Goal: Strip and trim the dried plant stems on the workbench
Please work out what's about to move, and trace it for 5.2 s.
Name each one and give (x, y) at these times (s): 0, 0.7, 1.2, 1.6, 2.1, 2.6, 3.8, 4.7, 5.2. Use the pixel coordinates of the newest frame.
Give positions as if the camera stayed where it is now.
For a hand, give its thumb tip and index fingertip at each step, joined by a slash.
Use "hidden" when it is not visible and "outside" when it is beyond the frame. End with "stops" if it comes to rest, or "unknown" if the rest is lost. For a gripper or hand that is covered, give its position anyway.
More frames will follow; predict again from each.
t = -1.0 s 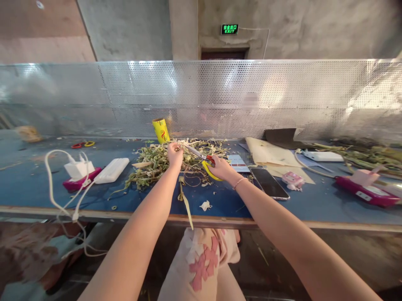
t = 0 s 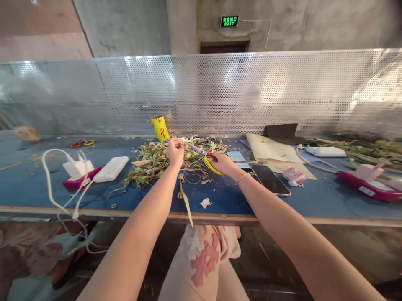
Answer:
right hand: (209, 161)/(212, 162) (209, 159)/(212, 162) (208, 161)/(211, 155) stops

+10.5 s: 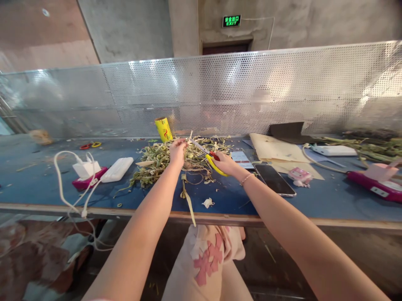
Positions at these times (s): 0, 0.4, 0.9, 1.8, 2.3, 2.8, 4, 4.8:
red and yellow handled scissors: (210, 156) (209, 154) (211, 153) (214, 154) (221, 147) (218, 144) (207, 159) (209, 157)
right hand: (210, 158)/(213, 162) (211, 158)/(212, 161) (213, 157)/(216, 160) (215, 146)/(213, 160) (218, 143)/(217, 152) (217, 143)/(213, 153) (206, 158)/(208, 169) (209, 151)/(210, 166)

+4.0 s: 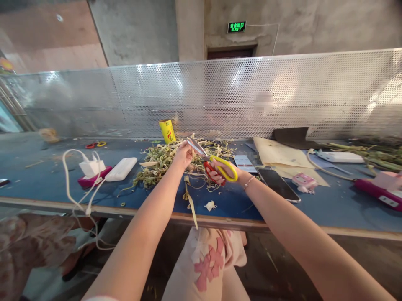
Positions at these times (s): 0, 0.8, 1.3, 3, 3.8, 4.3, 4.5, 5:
red and yellow handled scissors: (210, 161) (213, 159) (213, 159) (215, 155) (217, 153) stops
left hand: (193, 143)/(191, 143) (197, 147)/(196, 142) (198, 147)/(198, 137) (194, 145)/(191, 141) (186, 141)/(184, 142) (188, 142)/(186, 143) stops
right hand: (209, 160)/(211, 171) (212, 154)/(213, 169) (213, 153)/(213, 169) (211, 160)/(216, 160) (215, 162)/(221, 155) (220, 160)/(223, 153) stops

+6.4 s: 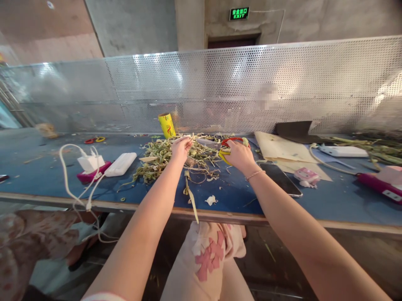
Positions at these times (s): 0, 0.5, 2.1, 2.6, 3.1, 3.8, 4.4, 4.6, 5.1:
red and yellow handled scissors: (220, 147) (220, 148) (212, 170) (212, 170) (212, 170) (210, 170) (214, 154) (211, 155) (210, 157)
pale dried plant stem: (192, 138) (191, 139) hidden hidden (181, 134) (181, 134) (186, 138) stops
right hand: (225, 153)/(226, 147) (225, 154)/(225, 147) (242, 154)/(239, 150) (239, 161)/(240, 161) (219, 161)/(218, 161) (217, 174)/(216, 168) (212, 158)/(215, 153) (211, 161)/(213, 154) (208, 162)/(211, 156)

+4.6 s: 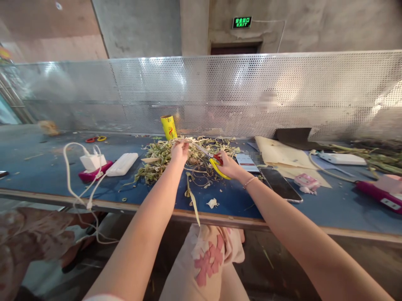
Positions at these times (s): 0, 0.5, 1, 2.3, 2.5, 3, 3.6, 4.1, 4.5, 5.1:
right hand: (212, 163)/(215, 156) (209, 164)/(213, 159) (211, 162)/(212, 161) (205, 162)/(208, 155) (205, 158)/(208, 155) (206, 155)/(208, 158) (206, 162)/(209, 159) (205, 160)/(208, 158) (204, 159)/(206, 160) (208, 160)/(211, 159)

